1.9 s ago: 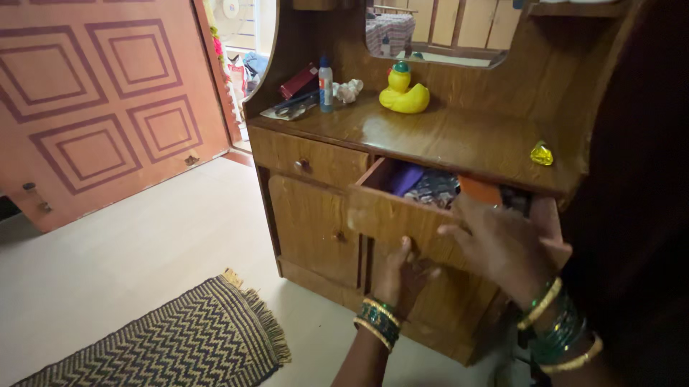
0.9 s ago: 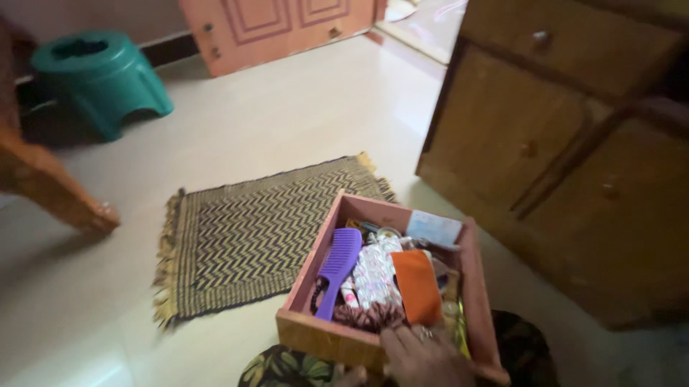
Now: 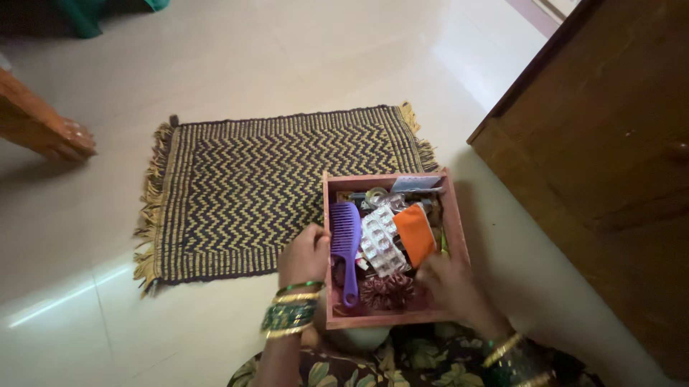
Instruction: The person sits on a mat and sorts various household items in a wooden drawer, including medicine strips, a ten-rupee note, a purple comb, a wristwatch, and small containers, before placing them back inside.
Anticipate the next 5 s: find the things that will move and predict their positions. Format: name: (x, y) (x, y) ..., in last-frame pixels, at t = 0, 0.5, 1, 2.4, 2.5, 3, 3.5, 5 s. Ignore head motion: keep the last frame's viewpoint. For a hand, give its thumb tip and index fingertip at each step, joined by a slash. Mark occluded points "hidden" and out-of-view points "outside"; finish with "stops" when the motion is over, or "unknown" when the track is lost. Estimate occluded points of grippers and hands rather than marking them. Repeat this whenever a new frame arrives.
orange pouch: (416, 234) (446, 224) (463, 235) (439, 285) stops
bunch of medicine strips: (382, 241) (382, 241) (382, 241) (369, 215) (381, 214) (396, 227) (395, 220) (388, 215)
brown hair scrunchie: (388, 290) (409, 290) (407, 296) (395, 289) stops
left hand: (329, 237)/(332, 238) (388, 292)/(388, 280) (385, 284)/(389, 279) (362, 224)/(378, 229) (360, 225)/(378, 229) (366, 229)/(376, 226) (384, 237)/(383, 238) (370, 231)/(370, 231)
right hand: (419, 275)/(427, 273) (457, 224)/(453, 212) (477, 218)/(470, 210) (405, 236)/(405, 222) (424, 227)/(425, 216) (423, 235)/(411, 227) (416, 227)/(404, 224) (425, 218)/(415, 213)

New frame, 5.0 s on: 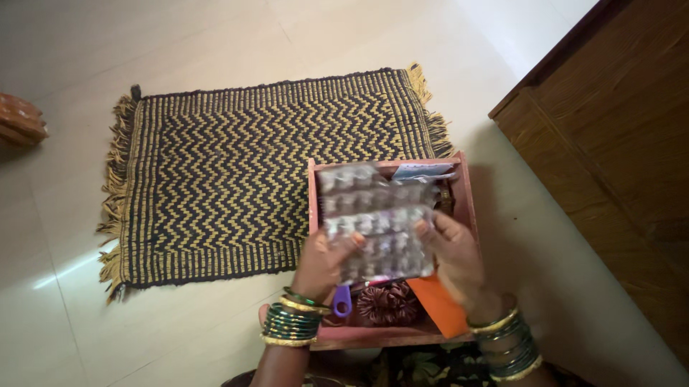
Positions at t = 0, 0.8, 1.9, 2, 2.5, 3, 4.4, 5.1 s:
bunch of medicine strips: (377, 224) (257, 227) stops
folded white paper slip: (422, 171) (420, 173) (226, 266) (231, 279) (255, 289) stops
ten-rupee note: hidden (364, 258) (364, 258) (364, 258) (369, 250) (374, 242) (388, 248) (384, 238)
silver foil packet: (401, 200) (401, 200) (385, 203) (383, 214) stops
left hand: (357, 234)/(357, 232) (291, 214)/(295, 205) (275, 243)/(261, 215) (290, 247)/(285, 224) (319, 238)/(318, 229) (360, 241)/(364, 248) (388, 253)/(381, 234) (372, 247)/(378, 239)
right hand: (423, 221)/(412, 213) (432, 208)/(428, 186) (396, 231)/(405, 196) (402, 235)/(404, 209) (382, 252)/(376, 245) (396, 241)/(383, 242) (401, 232)/(406, 239) (398, 234)/(383, 226)

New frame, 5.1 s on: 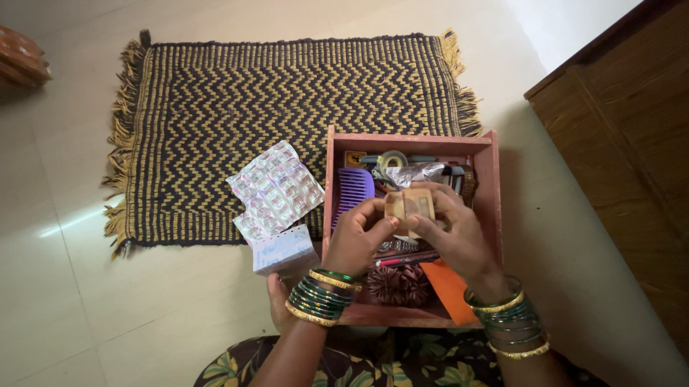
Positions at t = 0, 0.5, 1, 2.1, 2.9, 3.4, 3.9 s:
purple comb: (353, 199) (353, 199) (353, 199) (353, 199) (370, 220) (366, 213) (408, 256)
ten-rupee note: (409, 210) (403, 202) (383, 217) (407, 223) (294, 169) (311, 177) (311, 181)
left hand: (393, 218)/(400, 211) (365, 204)/(371, 202) (376, 213)/(385, 199) (388, 216)/(394, 207) (282, 176)/(281, 168) (297, 179)/(294, 165) (297, 179)/(294, 167)
right hand: (423, 207)/(408, 197) (449, 194)/(442, 197) (437, 198)/(404, 201) (414, 214)/(410, 206) (397, 247)/(387, 223) (358, 253)/(352, 220) (414, 234)/(400, 219)

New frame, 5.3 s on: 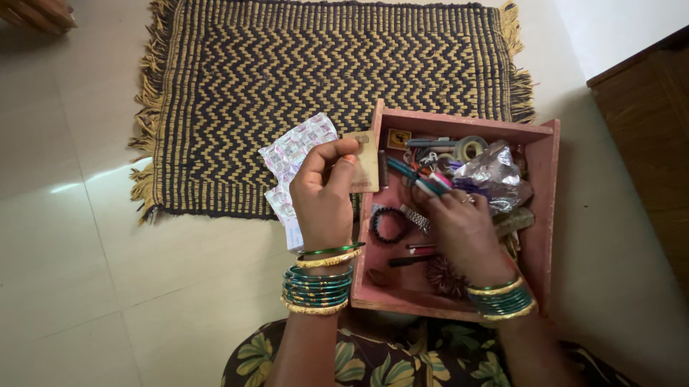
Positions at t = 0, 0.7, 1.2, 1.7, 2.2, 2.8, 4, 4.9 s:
purple comb: hidden (468, 233) (399, 202) (443, 241) stops
orange pouch: (513, 286) (513, 286) (513, 286) hidden hidden hidden (659, 247) (574, 205)
ten-rupee note: (361, 162) (360, 163) (373, 168) (385, 175) (391, 185) (400, 194) hidden hidden
brown hair scrunchie: (446, 275) (446, 275) (446, 275) (446, 275) (446, 275) (446, 275) (446, 275) (492, 243)
silver foil packet: (492, 177) (490, 168) (446, 193) (461, 176) (437, 165) stops
left hand: (347, 158)/(353, 147) (349, 160)/(351, 149) (361, 164)/(364, 154) (371, 172)/(376, 161) (379, 180)/(386, 167) (387, 188)/(398, 174) (398, 225)/(398, 216) (397, 222)/(399, 217)
right hand: (439, 217)/(427, 196) (463, 203)/(458, 198) (418, 229)/(414, 187) (457, 197)/(455, 173) (458, 212)/(455, 176) (465, 204)/(467, 168) (579, 229)/(577, 196) (500, 227)/(498, 206)

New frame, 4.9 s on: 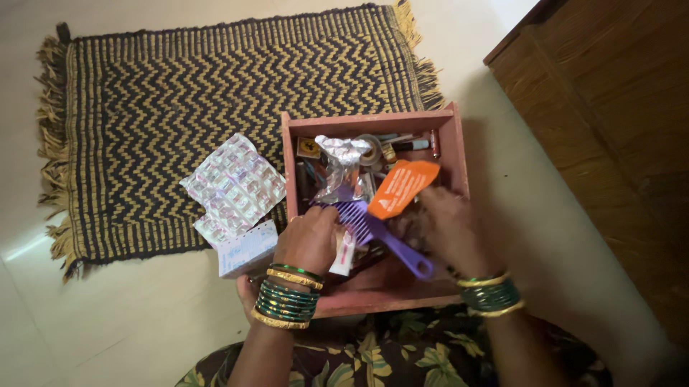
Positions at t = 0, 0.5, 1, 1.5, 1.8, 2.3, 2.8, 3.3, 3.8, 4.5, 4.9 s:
wooden drawer with pink interior: (379, 213) (379, 213) (379, 213) (379, 213) (379, 213) (379, 213) (379, 213) (379, 213) (379, 213) (367, 215) (395, 227)
purple comb: (377, 233) (377, 233) (377, 233) (388, 249) (391, 245) (409, 253) (545, 245) (535, 260) (527, 272) stops
orange pouch: (403, 188) (403, 188) (379, 175) (376, 186) (370, 175) (378, 165) (559, 137) (527, 153) (559, 190) stops
brown hair scrunchie: (411, 228) (466, 182) (418, 224) (398, 213) (396, 212) (412, 240) (573, 239) (533, 214) (557, 238) stops
silver foil packet: (340, 163) (340, 163) (340, 163) (348, 163) (349, 160) (355, 155) (522, 109) (501, 157) (525, 187) stops
left hand: (330, 227)/(332, 222) (326, 218)/(324, 210) (353, 199)/(320, 163) (378, 215)/(346, 182) (373, 210)/(352, 189) (378, 203)/(373, 185) (524, 179)/(516, 151) (529, 209)/(508, 174) (278, 269)/(272, 251) (276, 286)/(263, 255) (341, 318)/(335, 296)
right hand: (424, 210)/(417, 192) (480, 184)/(476, 168) (426, 200)/(419, 188) (386, 223)/(400, 172) (383, 222)/(392, 172) (394, 209)/(390, 163) (567, 187)/(565, 140) (525, 177)/(516, 182) (316, 261)/(330, 242) (364, 272)/(358, 256) (362, 296)/(361, 282)

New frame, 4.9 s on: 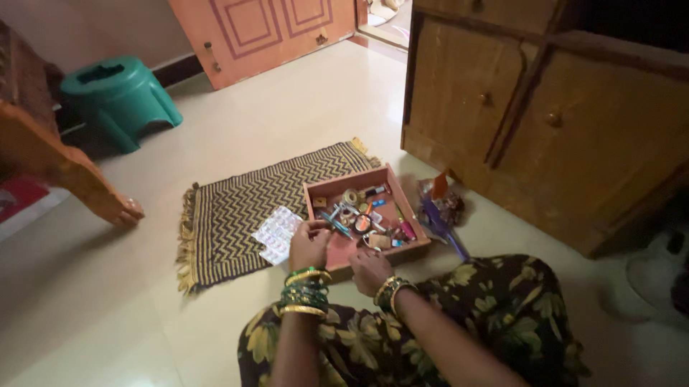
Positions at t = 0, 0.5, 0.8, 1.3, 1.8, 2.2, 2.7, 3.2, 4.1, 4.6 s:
wooden drawer with pink interior: (363, 220) (359, 218) (353, 207) (366, 189) (390, 195) (436, 203) (424, 213) (411, 216) (300, 172) (289, 202)
bunch of medicine strips: (276, 234) (276, 234) (276, 234) (276, 234) (276, 234) (276, 234) (276, 234) (276, 234) (272, 235) (220, 284)
folded white paper slip: (290, 253) (290, 253) (290, 253) (290, 253) (290, 253) (290, 253) (290, 253) (290, 253) (291, 264) (240, 300)
left hand: (328, 227)/(325, 220) (300, 262)/(295, 261) (273, 254)/(291, 267) (311, 247)/(320, 254) (365, 252)/(367, 252) (388, 282)/(375, 271) (372, 266)/(372, 279) (361, 264)/(359, 281) (305, 266)/(293, 247) (242, 309)/(238, 305)
right hand: (357, 276)/(354, 265) (352, 271)/(346, 269) (337, 263)/(335, 252) (358, 251)/(361, 244) (417, 228)/(410, 240) (507, 224)/(496, 217) (511, 253)/(494, 245) (495, 234)/(481, 233) (306, 188)/(317, 192) (275, 274)/(282, 263)

